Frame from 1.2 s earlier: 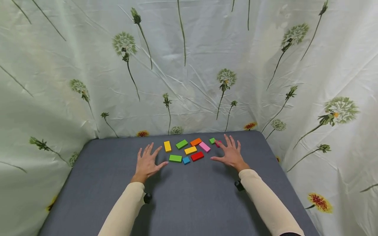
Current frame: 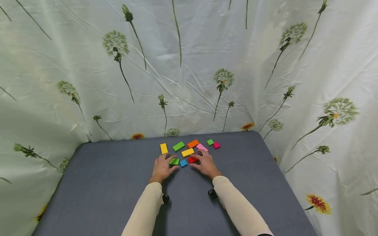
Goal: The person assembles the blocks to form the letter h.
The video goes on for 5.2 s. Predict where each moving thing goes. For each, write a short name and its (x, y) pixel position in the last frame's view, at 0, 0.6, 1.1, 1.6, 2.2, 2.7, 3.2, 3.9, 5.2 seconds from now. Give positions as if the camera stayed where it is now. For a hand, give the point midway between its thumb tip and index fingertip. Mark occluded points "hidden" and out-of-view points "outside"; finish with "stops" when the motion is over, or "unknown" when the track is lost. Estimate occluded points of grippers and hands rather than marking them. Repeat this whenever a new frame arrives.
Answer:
long green block: (174, 161) (174, 161) (175, 162) (174, 164) (165, 173) (159, 184) (155, 192) (153, 196) (153, 196)
left hand: (175, 163) (177, 163) (176, 163) (175, 165) (166, 179) (159, 190) (155, 200) (153, 204) (151, 198)

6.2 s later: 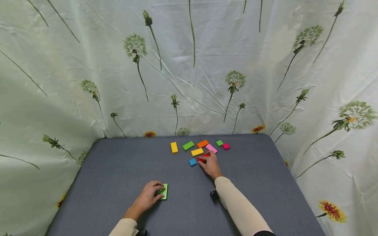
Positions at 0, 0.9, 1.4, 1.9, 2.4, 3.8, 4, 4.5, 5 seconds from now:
long red block: (203, 157) (204, 158) (199, 158) (185, 159) (170, 168) (165, 176) stops
right hand: (197, 161) (199, 161) (197, 159) (181, 161) (167, 170) (161, 179) (161, 179) (161, 179) (170, 169)

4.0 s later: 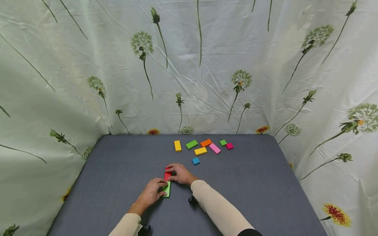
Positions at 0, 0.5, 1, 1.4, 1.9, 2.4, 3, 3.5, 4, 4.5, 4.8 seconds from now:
long yellow block: (200, 151) (200, 151) (200, 151) (200, 151) (199, 151) (200, 151) (200, 151) (185, 153) (173, 157) (170, 161) (170, 161)
right hand: (164, 176) (164, 177) (174, 168) (193, 153) (194, 153) (195, 153) (196, 154) (183, 155) (171, 159) (167, 163) (167, 163)

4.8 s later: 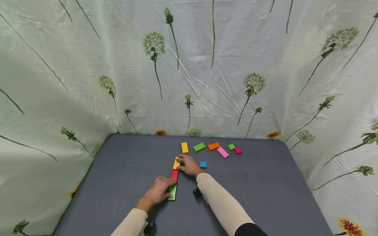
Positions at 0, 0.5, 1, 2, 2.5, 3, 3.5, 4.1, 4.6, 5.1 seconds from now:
long yellow block: (184, 147) (184, 147) (184, 147) (184, 148) (183, 150) (179, 152) stops
right hand: (174, 165) (173, 165) (173, 165) (181, 151) (181, 153) (177, 154) (176, 155) (175, 155) (183, 150) (193, 149)

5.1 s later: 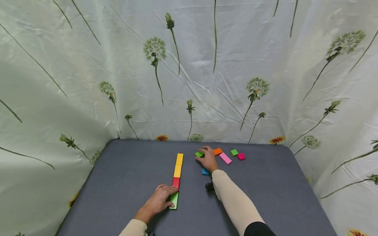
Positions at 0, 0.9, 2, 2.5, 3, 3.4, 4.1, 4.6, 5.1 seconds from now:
long green block: (200, 153) (199, 154) (209, 190) (210, 197) (209, 202) stops
right hand: (195, 155) (195, 155) (205, 192) (207, 199) (206, 204) (206, 205) (216, 185) (222, 161) (222, 163)

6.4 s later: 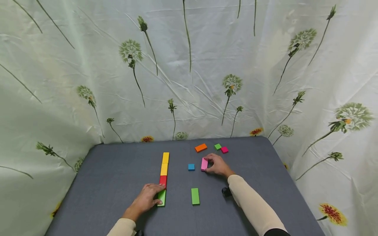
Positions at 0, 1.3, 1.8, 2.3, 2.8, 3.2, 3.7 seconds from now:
long pink block: (204, 164) (194, 180) stops
right hand: (203, 166) (192, 182) (192, 183) (191, 184) (191, 184) (195, 171) (198, 155)

